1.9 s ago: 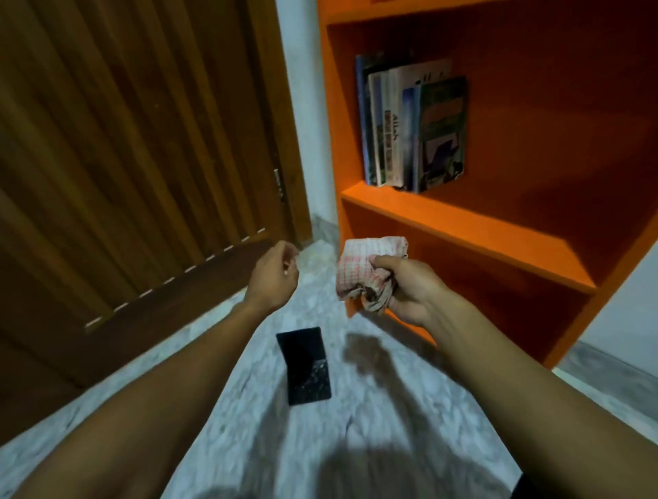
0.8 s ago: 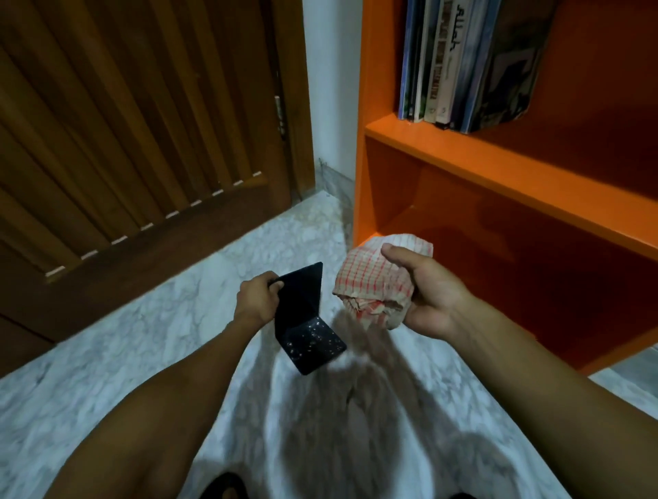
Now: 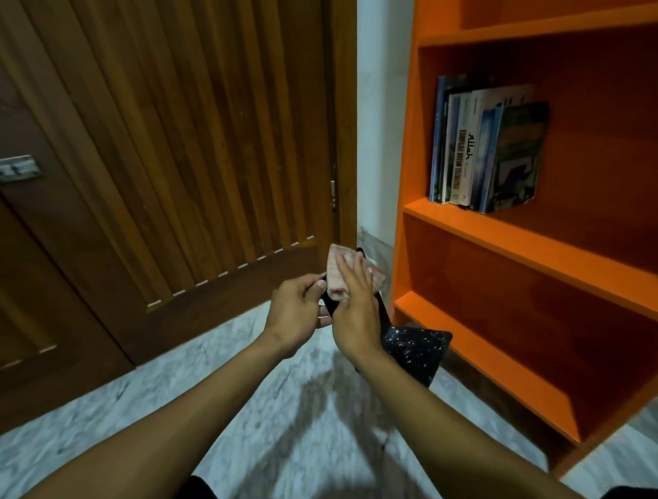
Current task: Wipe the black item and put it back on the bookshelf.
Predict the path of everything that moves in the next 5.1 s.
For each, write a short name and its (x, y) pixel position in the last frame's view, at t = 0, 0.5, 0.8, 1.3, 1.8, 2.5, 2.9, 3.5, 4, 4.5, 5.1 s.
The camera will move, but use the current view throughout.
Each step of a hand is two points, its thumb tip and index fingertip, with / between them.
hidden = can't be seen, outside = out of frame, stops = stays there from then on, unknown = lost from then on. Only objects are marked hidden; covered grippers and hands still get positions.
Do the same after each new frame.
black L-shaped metal bookend: (389, 331) (365, 296) (354, 290) (364, 286) (331, 304) (346, 284) (327, 298) (341, 309) (343, 319) (334, 321) (328, 317)
red and white checkered rag: (350, 272) (336, 322) (342, 338) (364, 270) (372, 304) (349, 289) (322, 352) (377, 332) (351, 354) (311, 405) (377, 351)
left hand: (320, 282)/(338, 285) (312, 264)/(324, 268) (305, 270)/(318, 273) (311, 266)/(328, 263) (296, 269)/(306, 267) (303, 262)/(316, 257) (294, 267)/(300, 264) (315, 270)/(325, 268) (314, 273)/(322, 272) (304, 274)/(310, 272) (300, 268)/(306, 265)
right hand: (349, 305)/(338, 252) (348, 351)/(329, 305) (342, 318)/(336, 312) (355, 295)/(366, 248) (377, 299)/(374, 284) (334, 304)/(355, 269) (327, 348)/(319, 340) (368, 350)/(381, 310) (328, 378)/(335, 334) (326, 413)/(307, 402) (380, 365)/(371, 349)

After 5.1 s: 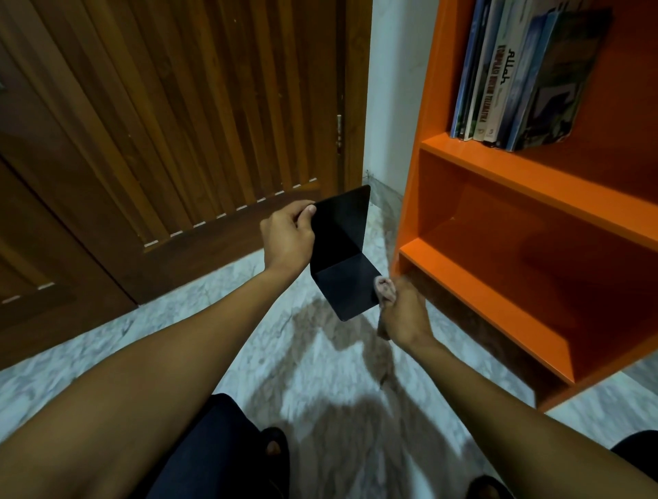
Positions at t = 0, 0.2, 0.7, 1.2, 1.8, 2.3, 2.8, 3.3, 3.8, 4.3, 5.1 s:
black L-shaped metal bookend: (342, 254) (340, 255) (345, 259) (369, 252) (378, 240) (369, 247) (370, 274) (376, 277) (378, 251) (360, 246) (345, 256)
red and white checkered rag: (386, 294) (349, 319) (411, 329) (396, 320) (396, 293) (430, 245) (388, 201) (391, 204) (371, 247) (405, 247) (407, 311)
left hand: (308, 204)/(314, 201) (306, 207)/(311, 204) (295, 212)/(309, 206) (362, 199)/(304, 186) (337, 206)/(340, 195) (338, 211)/(356, 204) (362, 212)/(385, 201) (366, 217)/(391, 218) (343, 215)/(354, 227) (319, 207)/(335, 214) (285, 232)/(295, 222)
right hand: (388, 307)/(379, 292) (358, 325)/(342, 313) (414, 299)/(403, 311) (393, 289)/(392, 285) (380, 286)/(390, 284) (435, 244)/(431, 233) (366, 219)/(374, 180) (385, 234)/(371, 200) (365, 284)/(349, 254) (420, 285)/(395, 249) (411, 287)/(413, 257)

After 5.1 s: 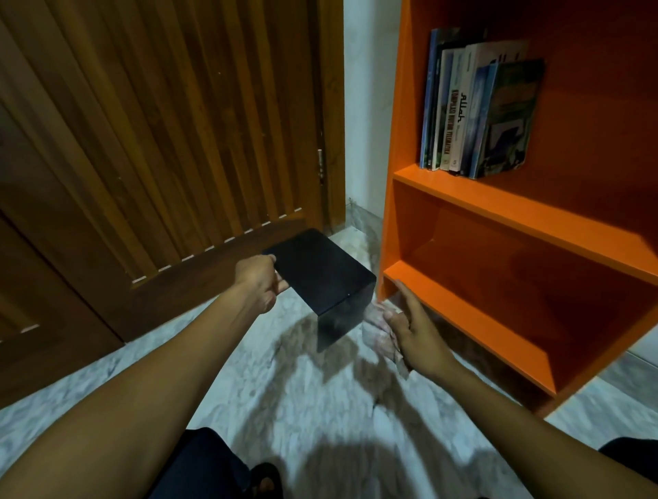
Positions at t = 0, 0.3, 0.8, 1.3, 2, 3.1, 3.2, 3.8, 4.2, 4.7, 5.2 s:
black L-shaped metal bookend: (327, 282) (337, 288) (359, 304) (348, 304) (353, 313) (343, 308) (345, 309) (357, 291) (416, 203) (556, 128) (583, 129)
red and white checkered rag: (385, 331) (386, 332) (423, 282) (378, 273) (375, 262) (391, 407) (392, 400) (398, 410) (398, 410) hidden hidden
left hand: (269, 263)/(278, 253) (295, 265)/(298, 261) (330, 282)/(344, 267) (332, 280)/(342, 259) (336, 268)/(353, 276) (326, 279)/(334, 271) (330, 279)/(338, 272) (350, 278)/(361, 268) (397, 240)/(429, 222) (496, 181)/(524, 169) (475, 140)/(443, 94)
right hand: (389, 308)/(389, 280) (384, 302)/(381, 314) (419, 261)/(414, 269) (379, 300)/(361, 258) (376, 271)/(365, 248) (387, 389)/(391, 394) (388, 393)/(395, 395) (399, 344)/(408, 351) (413, 140)/(433, 159) (563, 84)/(594, 44) (595, 125)/(611, 94)

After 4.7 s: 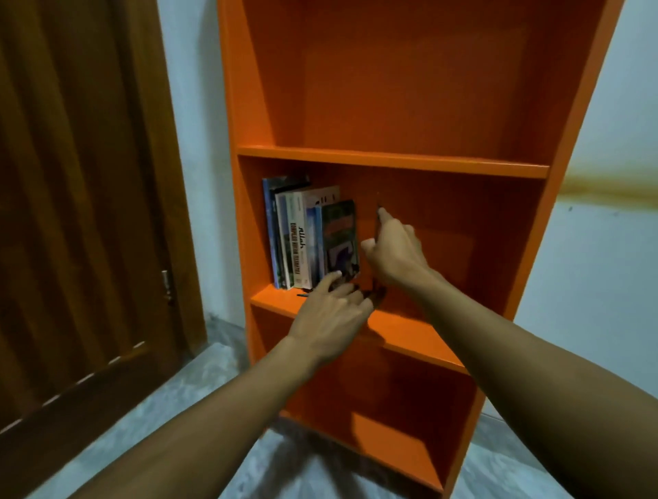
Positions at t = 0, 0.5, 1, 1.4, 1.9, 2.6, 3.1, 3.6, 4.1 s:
black L-shaped metal bookend: (374, 270) (389, 255) (374, 263) (370, 266) (372, 273) (335, 252) (333, 247) (331, 244) (327, 243)
left hand: (343, 316)/(361, 303) (319, 266)/(284, 228) (334, 244)/(286, 209) (325, 247)/(268, 227) (329, 260)/(280, 245) (324, 245)/(273, 236) (306, 264)/(285, 227) (307, 271)/(290, 235) (297, 273)/(290, 239)
right hand: (369, 239)/(380, 210) (398, 255)/(400, 231) (373, 266)/(378, 271) (366, 270)/(376, 272) (370, 277)/(388, 260) (319, 269)/(322, 279) (322, 271)/(332, 254) (324, 271)/(332, 252) (324, 268)/(327, 263)

